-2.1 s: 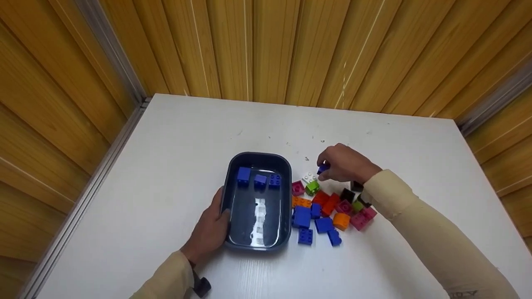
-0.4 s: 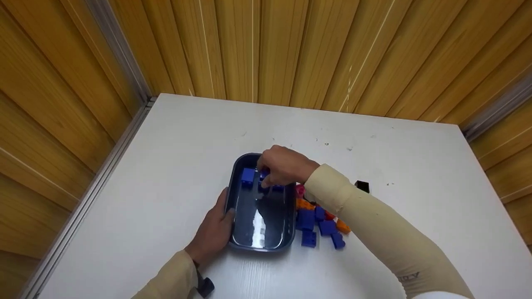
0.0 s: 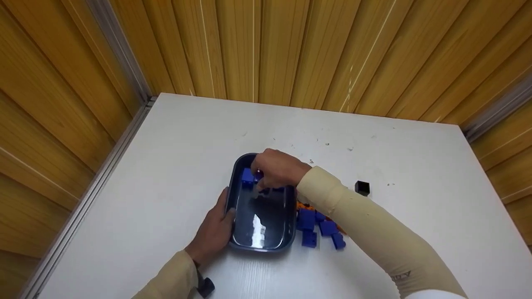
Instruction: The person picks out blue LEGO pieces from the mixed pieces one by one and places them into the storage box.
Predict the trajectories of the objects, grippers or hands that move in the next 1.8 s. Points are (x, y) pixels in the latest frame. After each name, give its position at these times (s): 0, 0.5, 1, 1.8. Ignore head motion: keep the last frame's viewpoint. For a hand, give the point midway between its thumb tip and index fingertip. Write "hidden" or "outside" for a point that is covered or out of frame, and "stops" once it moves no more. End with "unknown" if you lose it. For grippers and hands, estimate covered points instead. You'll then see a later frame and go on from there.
blue LEGO brick: (258, 174) (249, 181) (245, 193) (247, 196)
right hand: (260, 186) (251, 191) (256, 201) (268, 178)

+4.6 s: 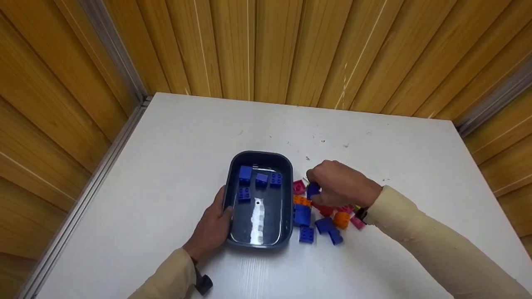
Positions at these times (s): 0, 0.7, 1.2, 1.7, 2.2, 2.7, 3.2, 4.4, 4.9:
blue LEGO brick: (313, 190) (293, 183) (275, 182) (269, 184) (265, 187) (262, 195) (257, 195) stops
right hand: (315, 198) (293, 191) (277, 188) (274, 191) (268, 192) (266, 200) (275, 185) (329, 235) (327, 225)

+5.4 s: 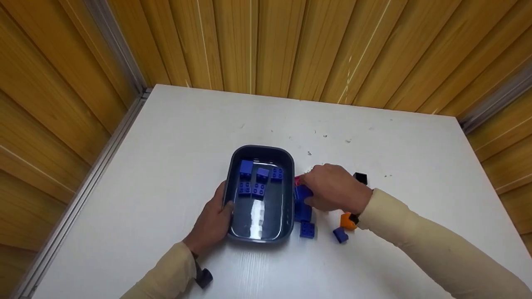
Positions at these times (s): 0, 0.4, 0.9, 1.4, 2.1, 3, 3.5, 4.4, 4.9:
blue LEGO brick: (303, 194) (290, 185) (281, 178) (281, 177) (278, 179) (274, 182) (272, 190) stops
right hand: (309, 200) (296, 193) (287, 187) (288, 186) (284, 187) (283, 186) (283, 190) (304, 192) (295, 210)

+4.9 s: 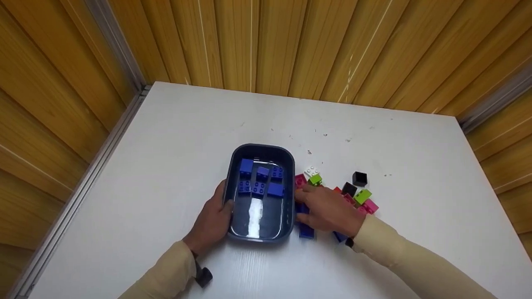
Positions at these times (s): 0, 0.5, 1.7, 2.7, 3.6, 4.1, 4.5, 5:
large blue LEGO brick: (303, 210) (302, 215) (306, 202) (279, 192) (273, 194) (273, 196) (273, 196) (272, 202)
right hand: (295, 210) (301, 219) (311, 210) (286, 200) (280, 202) (278, 203) (279, 204) (278, 209)

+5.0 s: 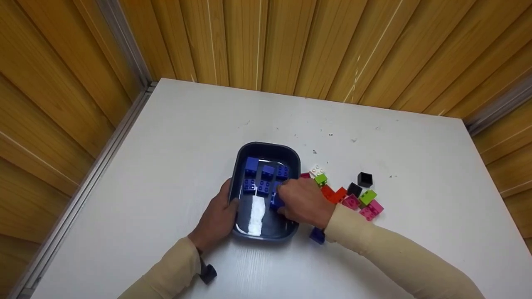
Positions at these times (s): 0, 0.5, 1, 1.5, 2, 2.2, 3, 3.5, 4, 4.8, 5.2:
blue LEGO brick: (318, 235) (318, 235) (318, 237) (317, 237) (319, 210) (319, 201) (290, 198) (272, 197) (265, 198) (263, 203) (264, 202)
right hand: (283, 208) (307, 192) (317, 245) (319, 244) (320, 217) (319, 208) (292, 205) (275, 202) (268, 200) (266, 208) (288, 187)

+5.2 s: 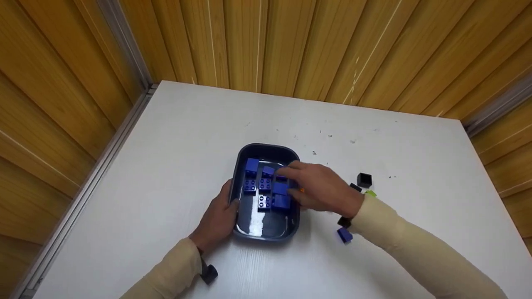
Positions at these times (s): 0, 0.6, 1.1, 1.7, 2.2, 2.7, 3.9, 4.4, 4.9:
small blue LEGO brick: (345, 235) (345, 235) (339, 238) (336, 231) (333, 212) (314, 208) (258, 204) (250, 205) (249, 204)
right hand: (287, 187) (340, 248) (341, 246) (337, 239) (333, 221) (313, 214) (263, 209) (253, 207) (284, 181)

